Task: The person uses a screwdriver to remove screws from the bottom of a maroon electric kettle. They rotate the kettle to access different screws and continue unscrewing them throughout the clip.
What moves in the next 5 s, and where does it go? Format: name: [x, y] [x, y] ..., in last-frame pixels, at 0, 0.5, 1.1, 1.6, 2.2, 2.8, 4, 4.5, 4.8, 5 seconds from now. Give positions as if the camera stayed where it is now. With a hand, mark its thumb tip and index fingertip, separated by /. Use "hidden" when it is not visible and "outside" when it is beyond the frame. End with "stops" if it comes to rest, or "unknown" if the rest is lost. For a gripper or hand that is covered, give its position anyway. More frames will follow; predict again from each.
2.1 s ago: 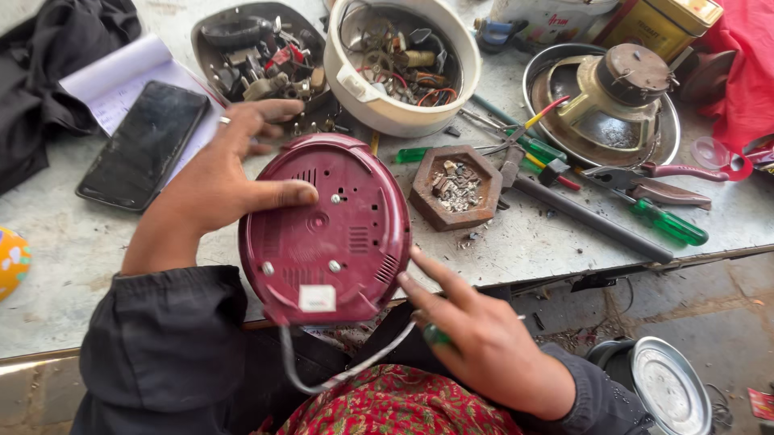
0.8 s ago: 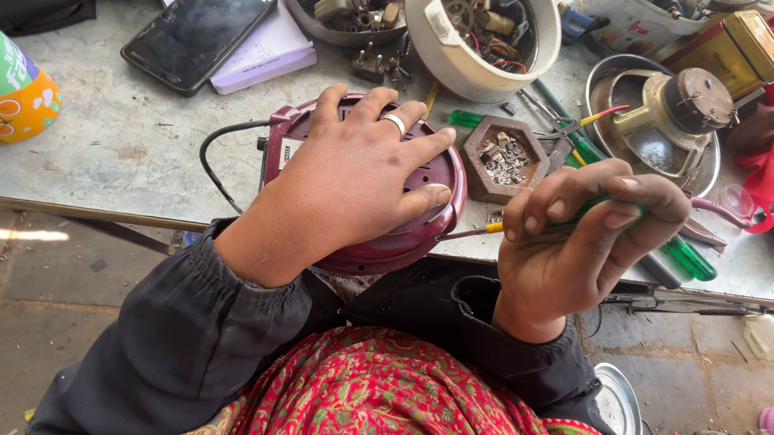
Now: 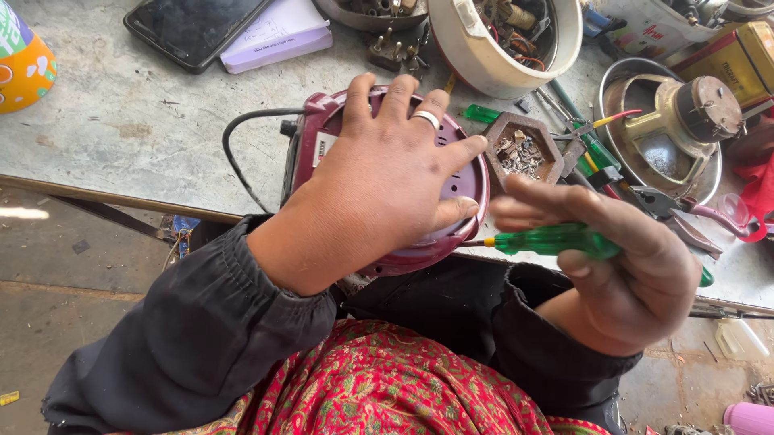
green-handled screwdriver with yellow collar: [538, 242] [550, 240] [544, 250] [555, 231] [567, 273] [488, 249] [491, 262] [490, 263] [538, 245] [552, 201]
left hand: [469, 205]/[477, 134] [470, 199]/[472, 125] [460, 194]/[472, 124] [464, 196]/[468, 125] [468, 195]/[469, 122] [466, 191]/[462, 117] [460, 197]/[459, 118] [457, 205]/[464, 130] [469, 220]/[481, 107] [429, 204]/[410, 99]
right hand: [572, 259]/[589, 193] [603, 253]/[630, 211] [591, 257]/[669, 225] [597, 243]/[670, 220] [576, 289]/[671, 273] [461, 237]/[472, 229] [458, 250]/[468, 239] [462, 257]/[467, 241] [511, 226]/[524, 216] [544, 188]/[555, 160]

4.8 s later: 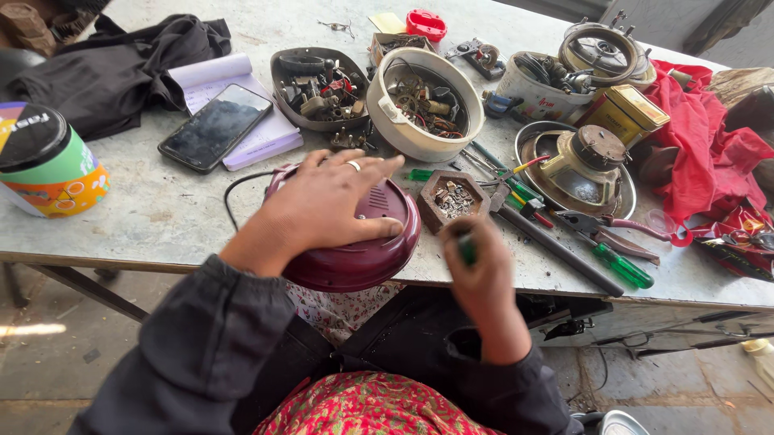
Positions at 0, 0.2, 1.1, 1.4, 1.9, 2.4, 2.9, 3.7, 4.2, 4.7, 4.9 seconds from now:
maroon electric kettle: [346, 226] [347, 227] [332, 223] stops
green-handled screwdriver with yellow collar: [466, 248] [479, 218] [484, 275] [450, 246] [409, 237] [405, 235] [381, 220] [391, 228] [391, 232] [392, 237] [397, 242]
left hand: [402, 231]/[400, 157] [376, 228]/[353, 160] [375, 221]/[377, 154] [379, 222]/[369, 151] [378, 217]/[359, 150] [377, 215]/[361, 149] [369, 215]/[363, 145] [364, 214]/[362, 142] [374, 213]/[357, 144] stops
right hand: [443, 237]/[450, 228] [470, 209]/[473, 188] [524, 235]/[502, 229] [529, 219]/[493, 221] [464, 220]/[440, 218] [444, 220]/[422, 215] [390, 220]/[372, 217] [408, 232]/[415, 203] [414, 228]/[409, 191] [394, 228]/[414, 199] [413, 236]/[416, 202]

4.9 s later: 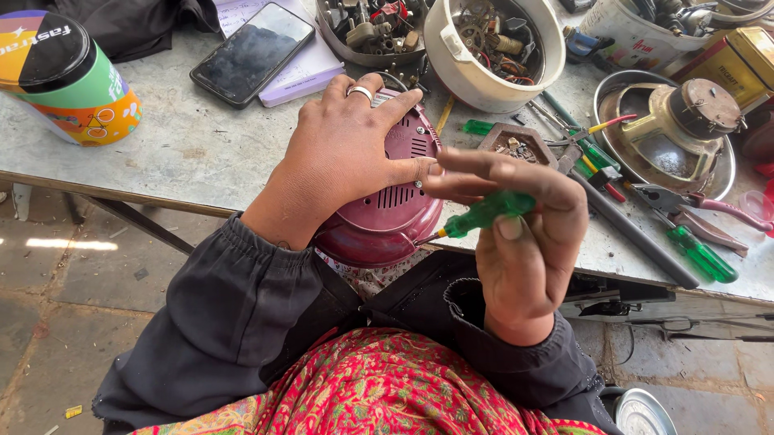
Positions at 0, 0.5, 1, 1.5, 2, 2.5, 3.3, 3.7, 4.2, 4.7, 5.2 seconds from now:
green-handled screwdriver with yellow collar: [475, 219] [477, 211] [527, 242] [438, 257] [538, 239] [503, 214] [480, 216] [470, 213] [486, 223] [470, 250] [340, 330]
right hand: [499, 213]/[508, 168] [457, 217]/[525, 155] [492, 236]/[501, 208] [422, 250]/[428, 240] [576, 238]/[610, 204] [541, 210]/[567, 182] [479, 214]/[530, 160] [457, 225]/[506, 168] [480, 233]/[530, 198] [499, 262]/[513, 209] [374, 300]/[368, 287]

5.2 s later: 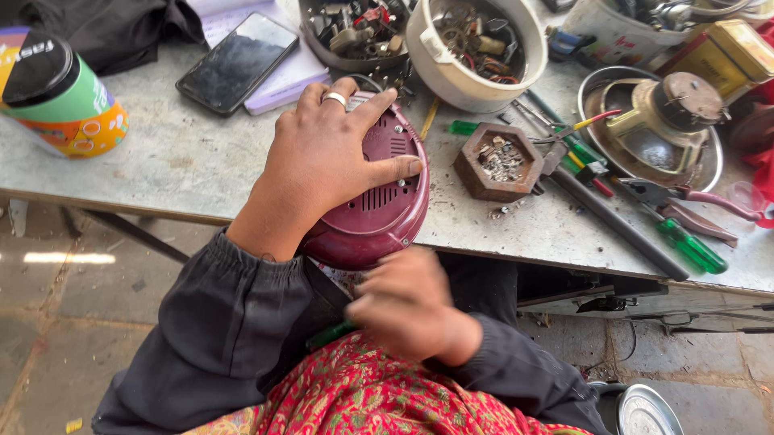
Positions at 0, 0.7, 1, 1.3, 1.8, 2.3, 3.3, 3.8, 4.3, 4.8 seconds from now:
maroon electric kettle: [363, 184] [364, 179] [368, 178] [370, 164] [424, 176] [604, 225] [359, 158] [339, 165] [338, 147] [368, 152]
green-handled screwdriver with yellow collar: [331, 334] [357, 319] [357, 319] [357, 319] [357, 319] [357, 319] [357, 319] [357, 319] [400, 310] [469, 295]
left hand: [419, 172]/[389, 89] [418, 167]/[389, 84] [418, 159]/[377, 76] [292, 143]/[279, 156] [465, 245]/[394, 129] [583, 345]/[644, 281] [324, 201]/[286, 147] [297, 157]/[273, 126] [280, 128]/[273, 87] [450, 83]/[375, 55]
right hand: [356, 301]/[348, 288] [414, 245]/[412, 228] [416, 246]/[422, 230] [437, 222]/[455, 168] [471, 212]/[452, 188] [528, 217]/[492, 188] [559, 158]/[533, 135] [397, 346]/[378, 345] [361, 342]/[352, 318] [471, 305]/[480, 254]

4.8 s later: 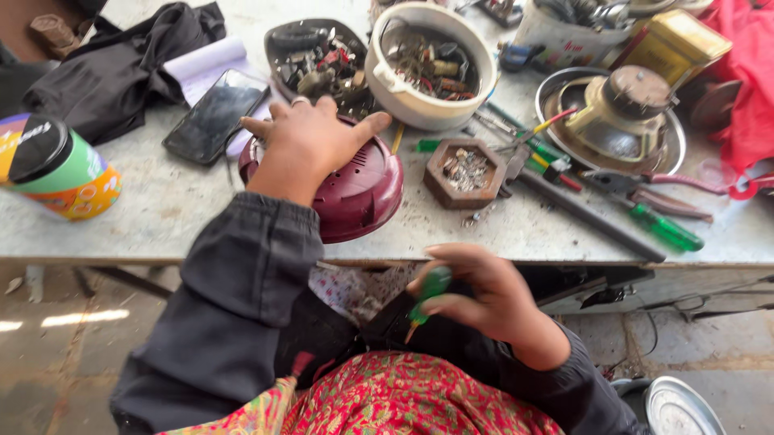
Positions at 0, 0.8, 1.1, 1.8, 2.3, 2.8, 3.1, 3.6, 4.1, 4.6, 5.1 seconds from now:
maroon electric kettle: [329, 181] [311, 215] [307, 210] [307, 212] [308, 211] [303, 211] [301, 217] [298, 218] [293, 224] stops
green-handled screwdriver with yellow collar: [427, 298] [379, 286] [426, 202] [366, 199] [393, 196] [372, 208] [370, 194] [371, 199] [365, 217] stops
left hand: [388, 112]/[325, 97] [365, 192]/[312, 120] [358, 209]/[335, 129] [359, 207]/[326, 129] [359, 203]/[325, 126] [357, 203]/[323, 125] [355, 205]/[323, 124] [355, 204]/[317, 129] [349, 206]/[311, 130] stops
right hand: [429, 307]/[429, 258] [393, 298]/[383, 275] [487, 166]/[484, 161] [370, 195]/[389, 173] [397, 180]/[421, 141] [392, 208]/[392, 182] [395, 192]/[405, 169] [387, 205]/[391, 168] [396, 225]/[389, 190] [373, 211]/[387, 179] [393, 217]/[395, 186]

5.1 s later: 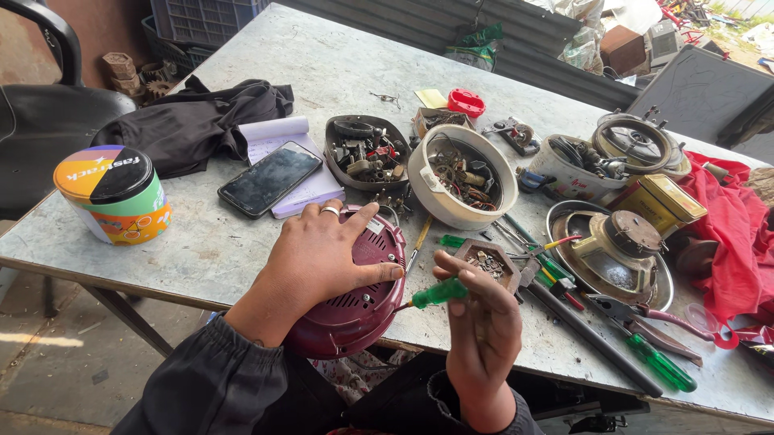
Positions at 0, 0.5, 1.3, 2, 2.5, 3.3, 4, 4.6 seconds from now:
green-handled screwdriver with yellow collar: [433, 295] [432, 300] [439, 289] [438, 290] [454, 298] [470, 291] [433, 273] [426, 286]
right hand: [454, 301]/[466, 276] [442, 308]/[456, 286] [430, 285]/[463, 250] [424, 287]/[458, 253] [447, 296]/[491, 275] [476, 286]/[516, 264] [432, 279]/[446, 233] [436, 285]/[441, 261]

